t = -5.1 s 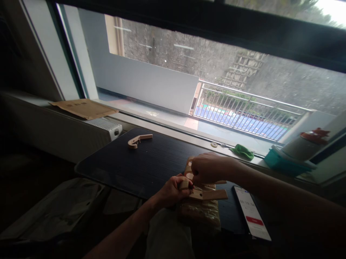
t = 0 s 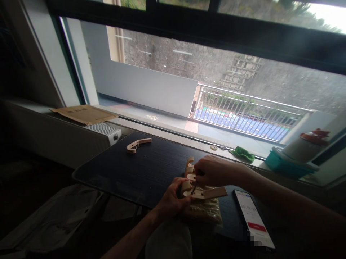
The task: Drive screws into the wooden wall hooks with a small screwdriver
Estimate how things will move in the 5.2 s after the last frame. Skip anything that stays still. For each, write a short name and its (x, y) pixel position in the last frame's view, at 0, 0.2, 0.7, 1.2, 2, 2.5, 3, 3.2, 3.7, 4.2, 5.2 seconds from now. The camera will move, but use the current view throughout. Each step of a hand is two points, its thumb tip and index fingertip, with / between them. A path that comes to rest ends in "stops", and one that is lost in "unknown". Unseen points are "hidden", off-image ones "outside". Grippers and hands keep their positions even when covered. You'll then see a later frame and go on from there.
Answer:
small black screwdriver: (195, 184) (196, 183) (199, 178) (200, 178) (198, 182) (199, 180) (196, 181) (195, 182) (199, 178) stops
left hand: (192, 198)/(191, 183) (193, 195)/(192, 187) stops
right hand: (196, 177)/(201, 181) (197, 177)/(201, 182) (200, 181)/(199, 179) (202, 178)/(201, 176) (202, 178)/(202, 179) (202, 176)/(203, 178) (198, 178)/(196, 178) (194, 174)/(196, 176) (199, 172)/(205, 175) (201, 178)/(204, 178) (201, 178)/(201, 179)

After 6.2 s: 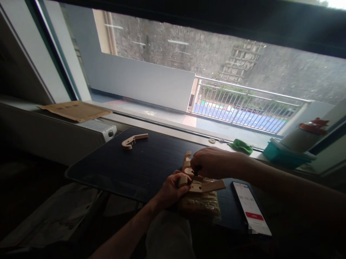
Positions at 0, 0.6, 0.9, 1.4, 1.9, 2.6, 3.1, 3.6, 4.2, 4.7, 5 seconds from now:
right hand: (200, 172)/(201, 176) (197, 174)/(195, 179) (194, 175)/(199, 177) (196, 175)/(200, 178) (197, 177)/(198, 178) (199, 174)/(202, 179) (197, 178)/(195, 180) (194, 178)/(197, 178) (193, 178)/(196, 178) (198, 178)/(198, 182) (194, 178)/(199, 178)

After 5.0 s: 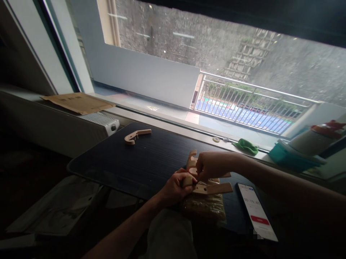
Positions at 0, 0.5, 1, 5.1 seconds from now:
small black screwdriver: (197, 181) (198, 177) (199, 174) hidden
right hand: (200, 179)/(205, 179) (206, 174)/(207, 179) (199, 174)/(203, 174) unknown

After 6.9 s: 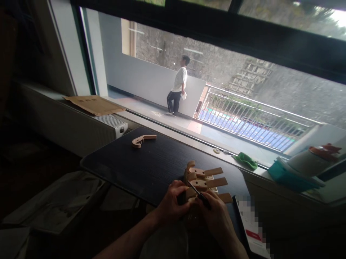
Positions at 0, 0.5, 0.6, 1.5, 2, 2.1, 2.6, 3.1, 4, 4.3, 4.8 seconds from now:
small black screwdriver: (200, 196) (199, 195) (200, 194) (200, 205) (198, 207) (199, 207) (198, 206) (198, 207) (196, 205) (217, 201) (214, 191)
left hand: (192, 203)/(195, 195) (192, 201)/(194, 196) (191, 202)/(193, 195) (192, 203)/(194, 196) (190, 203)/(193, 194) (190, 203)/(193, 191) (196, 201)/(197, 189) stops
right hand: (199, 199)/(196, 201) (197, 199)/(194, 197) (198, 198)/(195, 195) (202, 210)/(197, 195) (202, 210)/(198, 195) (202, 210)/(198, 195) (200, 210)/(197, 193) (200, 210)/(197, 195) (199, 211)/(195, 195) (218, 209)/(212, 196) (222, 193)/(213, 196)

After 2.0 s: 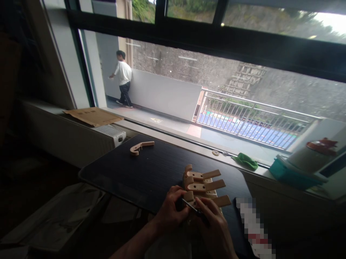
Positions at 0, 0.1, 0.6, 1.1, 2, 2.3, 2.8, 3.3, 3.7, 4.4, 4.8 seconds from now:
small black screwdriver: (196, 211) (197, 211) (196, 211) (196, 211) (195, 209) (214, 203) (210, 193) (202, 194) (201, 197) (200, 197) (202, 194)
left hand: (188, 208)/(190, 198) (188, 208)/(190, 195) (194, 205)/(195, 192) (194, 201)/(195, 193) (193, 202)/(193, 194) stops
right hand: (200, 214)/(195, 199) (200, 214)/(195, 199) (199, 215)/(195, 197) (199, 214)/(195, 199) (197, 215)/(193, 200) (215, 211)/(209, 199) (217, 195)/(209, 198) (209, 190)/(208, 197) (208, 194)/(210, 200) (205, 195)/(204, 196) (205, 195)/(204, 195)

